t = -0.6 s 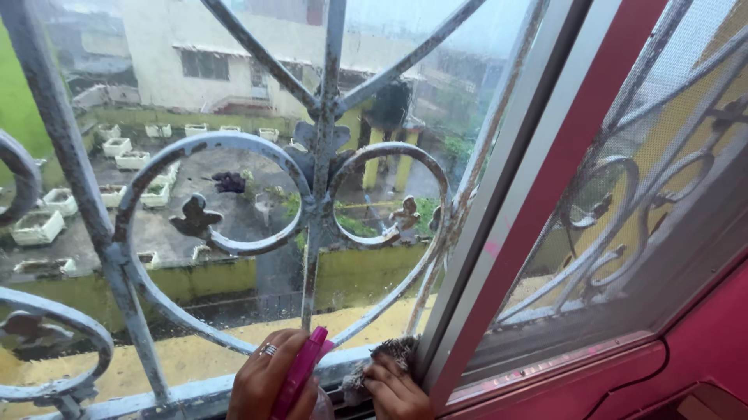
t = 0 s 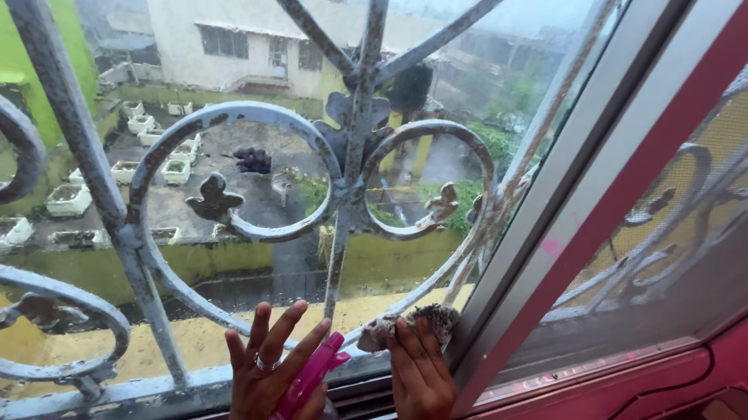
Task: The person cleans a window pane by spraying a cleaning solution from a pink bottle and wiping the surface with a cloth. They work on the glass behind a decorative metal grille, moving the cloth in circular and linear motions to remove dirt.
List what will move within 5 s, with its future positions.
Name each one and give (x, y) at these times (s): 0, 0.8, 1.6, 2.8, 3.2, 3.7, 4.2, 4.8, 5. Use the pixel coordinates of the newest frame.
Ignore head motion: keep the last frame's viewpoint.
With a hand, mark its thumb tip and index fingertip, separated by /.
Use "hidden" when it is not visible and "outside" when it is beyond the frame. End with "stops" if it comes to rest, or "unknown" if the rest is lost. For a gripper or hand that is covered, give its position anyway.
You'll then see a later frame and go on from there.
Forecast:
clear spray bottle with pink nozzle: (311, 383) (300, 406) (300, 404) (308, 381) (314, 374) (306, 386) stops
dirty grey cloth: (409, 327) (409, 325) (406, 353) (412, 305) (393, 373) (416, 306) (418, 327) (430, 311) (425, 323)
left hand: (319, 377)/(328, 329) (320, 379)/(330, 322) (320, 382)/(334, 322) (319, 378)/(336, 328) (329, 384)/(331, 326) (332, 404)/(312, 359) (327, 405)/(316, 350) (311, 414)/(315, 345) (311, 409)/(313, 347)
right hand: (395, 348)/(395, 337) (405, 346)/(408, 316) (414, 373)/(407, 345) (399, 327)/(397, 308) (394, 383)/(389, 373) (412, 329)/(411, 302) (410, 351)/(413, 327) (422, 339)/(411, 315) (418, 348)/(410, 323)

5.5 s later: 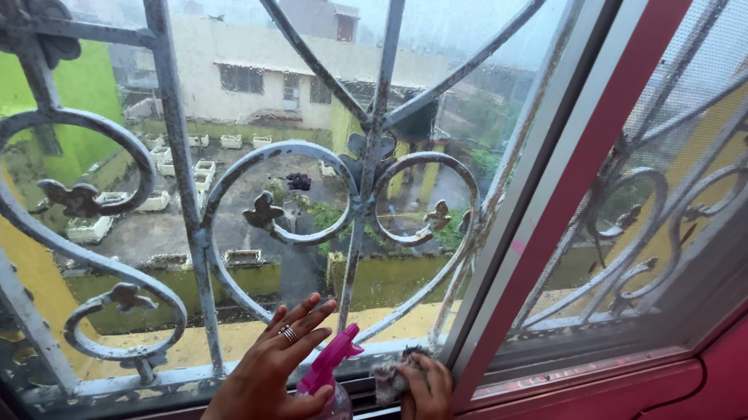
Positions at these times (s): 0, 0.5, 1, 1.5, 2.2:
dirty grey cloth: (400, 372) (413, 272) (404, 345) (409, 327) (397, 374)
right hand: (414, 391)/(402, 367) (410, 290)/(408, 272) (399, 364)/(391, 348) (409, 350)/(401, 327) (409, 390)/(390, 373)

